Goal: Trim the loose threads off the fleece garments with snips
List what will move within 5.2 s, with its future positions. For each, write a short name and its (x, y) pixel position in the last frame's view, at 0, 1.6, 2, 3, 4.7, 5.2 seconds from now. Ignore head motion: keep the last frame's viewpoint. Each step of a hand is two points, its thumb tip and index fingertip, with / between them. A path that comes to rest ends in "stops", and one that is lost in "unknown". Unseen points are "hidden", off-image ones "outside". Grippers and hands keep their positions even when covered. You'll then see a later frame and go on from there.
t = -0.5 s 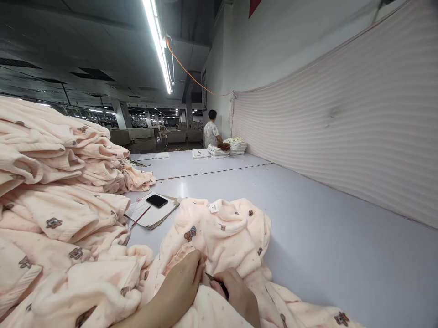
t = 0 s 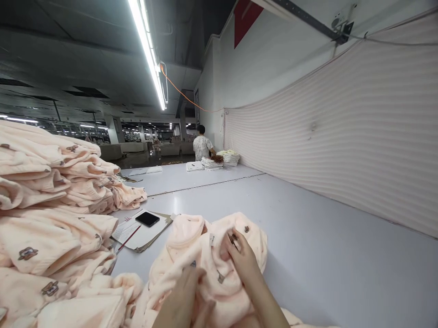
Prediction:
black thread snips: (234, 241) (225, 236) (229, 281) outside (236, 247) (252, 269)
pink fleece garment with bear print: (209, 273) (215, 320) (221, 313) (210, 302) (211, 291) (217, 297)
right hand: (229, 235)/(231, 225) (222, 237)/(218, 228) (222, 277)/(219, 261) outside/(193, 320) (226, 248)/(229, 245) (236, 268)/(237, 264)

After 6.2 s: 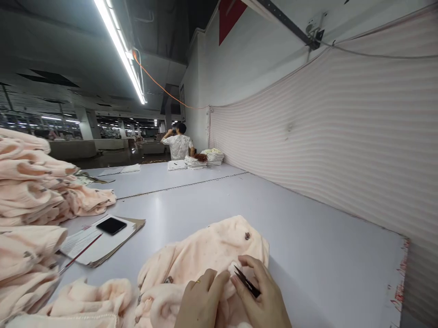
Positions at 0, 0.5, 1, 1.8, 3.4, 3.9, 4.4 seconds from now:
black thread snips: (247, 282) (262, 252) (256, 273) (250, 290) hidden (279, 300) outside
pink fleece garment with bear print: (202, 278) (231, 248) (228, 263) (220, 278) hidden (169, 325) (184, 319)
left hand: (215, 304)/(231, 277) (232, 252)/(233, 255) (214, 273)/(225, 271) (226, 282)/(235, 279) unknown
right hand: (238, 276)/(238, 263) (253, 244)/(247, 250) (244, 270)/(241, 257) (255, 292)/(252, 274) unknown

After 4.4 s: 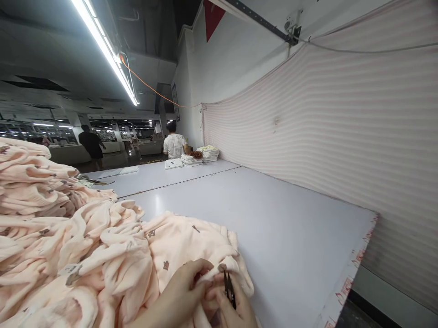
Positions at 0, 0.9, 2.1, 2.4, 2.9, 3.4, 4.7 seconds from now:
black thread snips: (229, 290) (211, 301) (206, 313) (193, 316) (202, 314) (243, 256) (213, 289)
pink fleece garment with bear print: (174, 269) (162, 284) (158, 291) (160, 292) (163, 290) (173, 276) (171, 275)
left hand: (212, 284)/(217, 277) (170, 306)/(185, 289) unknown
right hand: (223, 285)/(220, 271) (206, 303)/(205, 280) (198, 311)/(194, 298) (191, 321)/(187, 317) (201, 308)/(196, 297) (228, 254)/(227, 247) (208, 287)/(203, 280)

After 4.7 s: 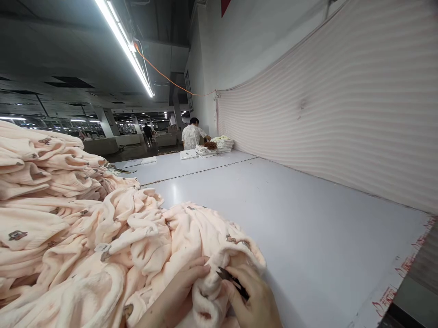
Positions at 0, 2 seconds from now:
black thread snips: (234, 283) (223, 311)
pink fleece garment with bear print: (192, 264) (184, 269)
left hand: (212, 268)/(214, 269) (196, 265)/(195, 256)
right hand: (229, 281)/(223, 272) (211, 311)/(206, 293)

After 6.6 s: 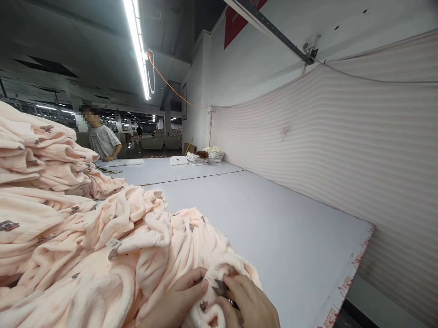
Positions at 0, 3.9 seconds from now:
black thread snips: (224, 292) (277, 288)
pink fleece garment with bear print: (185, 269) (202, 271)
left hand: (211, 284)/(216, 285) (224, 327)/(238, 323)
right hand: (223, 296)/(221, 281) (272, 281)/(266, 270)

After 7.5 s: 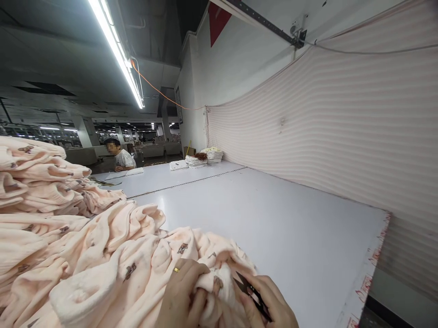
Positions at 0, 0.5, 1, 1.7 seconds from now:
black thread snips: (253, 294) (240, 297) (248, 315) (247, 285)
pink fleece garment with bear print: (181, 278) (183, 277) (180, 289) (178, 288)
right hand: (238, 292)/(235, 271) (229, 291)/(223, 287) (228, 305)/(224, 307) (240, 278)/(238, 273)

